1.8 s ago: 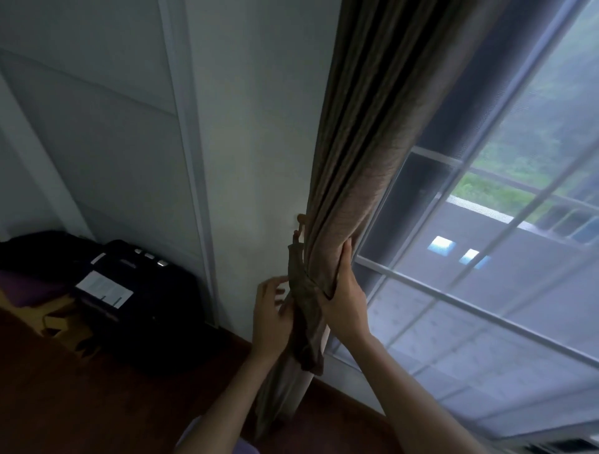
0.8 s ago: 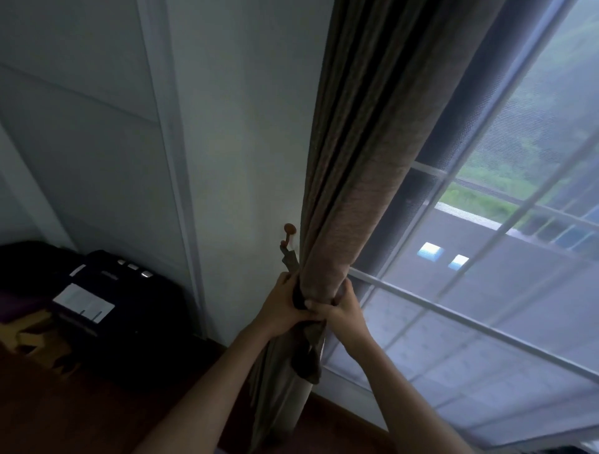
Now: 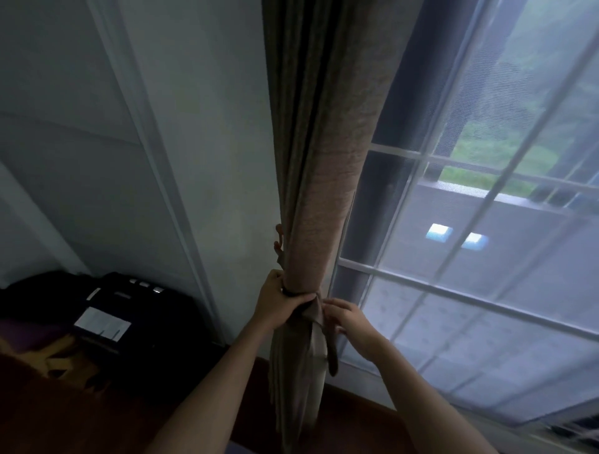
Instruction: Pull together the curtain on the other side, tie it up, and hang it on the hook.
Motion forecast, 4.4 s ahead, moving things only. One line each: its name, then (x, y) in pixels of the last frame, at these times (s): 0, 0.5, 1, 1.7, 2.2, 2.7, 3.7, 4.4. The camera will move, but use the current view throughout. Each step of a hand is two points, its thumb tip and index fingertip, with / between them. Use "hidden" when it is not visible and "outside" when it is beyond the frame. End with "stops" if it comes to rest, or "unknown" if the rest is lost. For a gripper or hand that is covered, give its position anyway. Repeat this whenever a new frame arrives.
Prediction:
brown pleated curtain: (316, 192) (318, 193) (317, 194) (316, 199) (330, 200) (327, 199) (334, 197) (315, 196)
brown fabric tieback: (316, 314) (321, 302) (319, 323) (304, 315) (320, 302) (316, 304) (324, 314) (318, 294)
left hand: (314, 295)/(292, 280) (315, 293)/(296, 281) (312, 295)/(294, 283) (310, 299)/(293, 281) (309, 295)/(293, 286) (311, 297)/(295, 286) (315, 290)/(304, 292) (301, 293)/(288, 290)
right hand: (323, 308)/(315, 310) (329, 290)/(340, 293) (326, 338)/(326, 344) (293, 317)/(301, 308) (304, 307)/(325, 295) (299, 307)/(320, 296) (347, 316)/(348, 316) (288, 316)/(313, 282)

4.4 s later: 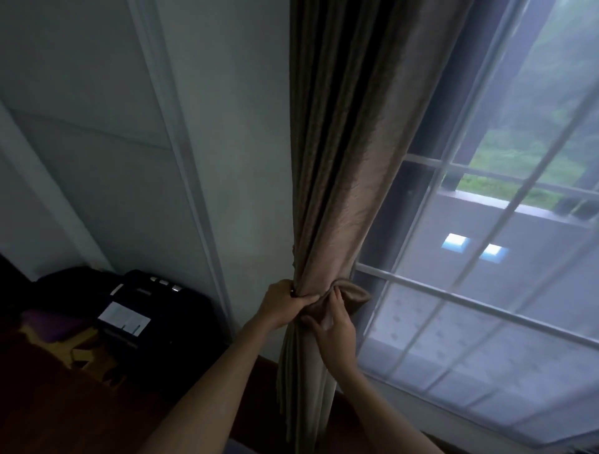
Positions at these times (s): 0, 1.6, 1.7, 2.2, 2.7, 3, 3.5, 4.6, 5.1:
brown pleated curtain: (335, 201) (351, 201) (360, 199) (373, 193) (350, 197) (350, 198) (348, 200) (346, 203) (360, 197)
brown fabric tieback: (335, 298) (318, 305) (319, 302) (316, 298) (295, 294) (293, 303) (303, 305) (311, 319) (354, 339)
left hand: (319, 295)/(306, 292) (313, 262)/(317, 259) (316, 269)/(318, 262) (305, 268)/(301, 268) (284, 304)/(277, 302) (278, 330)/(271, 338) (311, 385)/(302, 386) (295, 303)/(302, 314) (348, 316)/(358, 311)
right hand: (305, 317)/(330, 286) (316, 302)/(324, 284) (318, 302)/(322, 285) (319, 303)/(328, 283) (303, 307)/(315, 295) (306, 315)/(324, 296) (301, 323)/(307, 331) (333, 340)/(324, 326) (376, 360)/(370, 364)

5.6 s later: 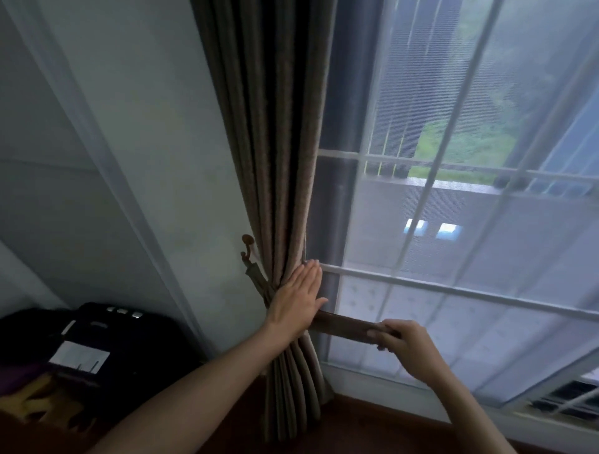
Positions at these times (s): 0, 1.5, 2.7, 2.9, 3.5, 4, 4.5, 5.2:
brown pleated curtain: (278, 187) (171, 163) (218, 183) (245, 190) (273, 186) (267, 197) (268, 204) (274, 214)
brown fabric tieback: (332, 324) (240, 286) (245, 301) (254, 303) (259, 302) (262, 302) (267, 299) (267, 299)
left hand: (322, 300)/(310, 277) (215, 303)/(211, 264) (227, 306)/(229, 301) (219, 305)/(224, 304) (241, 284)/(247, 294) (237, 283)/(240, 281) (244, 307)/(245, 307) (260, 312)/(255, 315)
right hand: (371, 336)/(375, 346) (253, 254)/(246, 247) (276, 302)/(273, 296) (281, 306)/(276, 300) (268, 297)/(269, 297) (274, 280)/(277, 282) (292, 322)/(296, 325) (294, 321)/(290, 323)

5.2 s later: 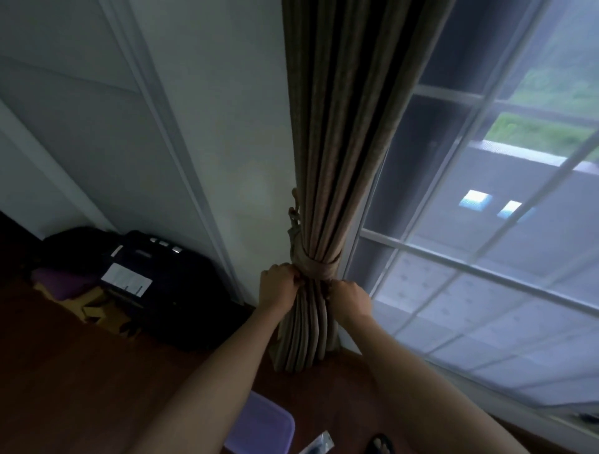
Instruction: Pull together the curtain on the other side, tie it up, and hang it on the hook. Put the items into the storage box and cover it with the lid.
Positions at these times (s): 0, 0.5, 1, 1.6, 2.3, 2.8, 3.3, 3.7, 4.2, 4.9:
brown pleated curtain: (335, 168) (329, 157) (341, 155) (338, 131) (330, 307) stops
translucent purple lid: (259, 428) (259, 428) (259, 428) (259, 428) (259, 428) (259, 428) (259, 428) (259, 428) (255, 423) (220, 398)
left hand: (302, 274)/(296, 276) (298, 203)/(295, 197) (296, 203)/(296, 214) (257, 243)/(258, 219) outside/(173, 371) outside/(107, 352) (188, 419)/(186, 380) (225, 420)/(222, 395) (230, 401)/(226, 387) (177, 398)/(173, 387)
right hand: (337, 290)/(332, 291) (336, 207)/(358, 184) (368, 211)/(381, 208) (325, 255)/(337, 242) outside outside outside outside/(294, 448) (279, 445)/(291, 437) (237, 407)/(249, 396)

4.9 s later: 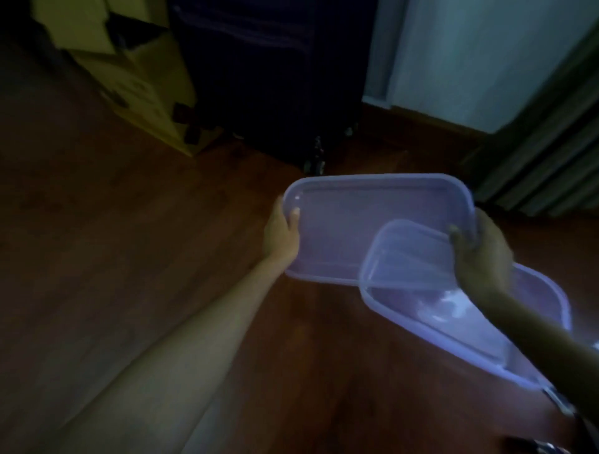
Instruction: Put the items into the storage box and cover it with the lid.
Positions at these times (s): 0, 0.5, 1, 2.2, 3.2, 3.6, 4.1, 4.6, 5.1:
translucent purple lid: (377, 229) (319, 236) (274, 241) stops
small white cardboard box: hidden hidden hidden outside (440, 285) (409, 265) (399, 255) stops
coiled black belt: (538, 446) (538, 446) (538, 446) (538, 446) (538, 446) (538, 446) (538, 446) outside outside

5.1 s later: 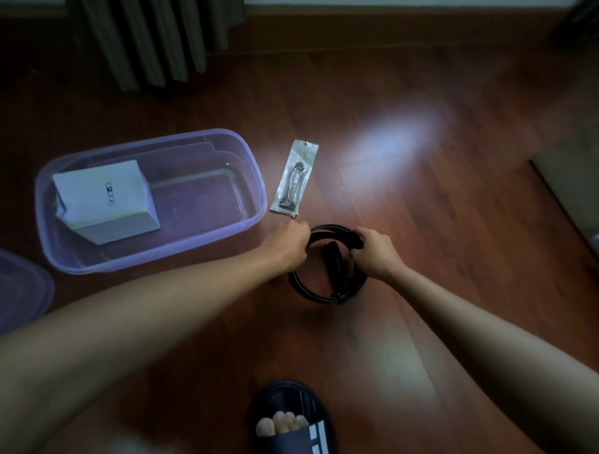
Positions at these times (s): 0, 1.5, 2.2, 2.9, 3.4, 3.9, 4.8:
coiled black belt: (328, 264) (232, 178) (191, 176) (203, 183) (197, 187) stops
silver plastic tool packet: (294, 178) (294, 178) (294, 178) (294, 178) (294, 178) (303, 174) (206, 109)
small black rectangular piece: (335, 266) (335, 266) (335, 266) (335, 266) (335, 266) (335, 266) (303, 177)
left hand: (294, 244)/(299, 237) (198, 156)/(211, 173) (167, 149)/(167, 156) (165, 175)/(152, 149) (190, 165)/(163, 147) (310, 174)/(304, 157) (217, 116)/(222, 129)
right hand: (354, 251)/(348, 242) (240, 144)/(239, 152) (226, 181)/(214, 162) (232, 192)/(240, 181) (234, 176)/(224, 158) (324, 246)/(343, 226) (299, 160)/(297, 163)

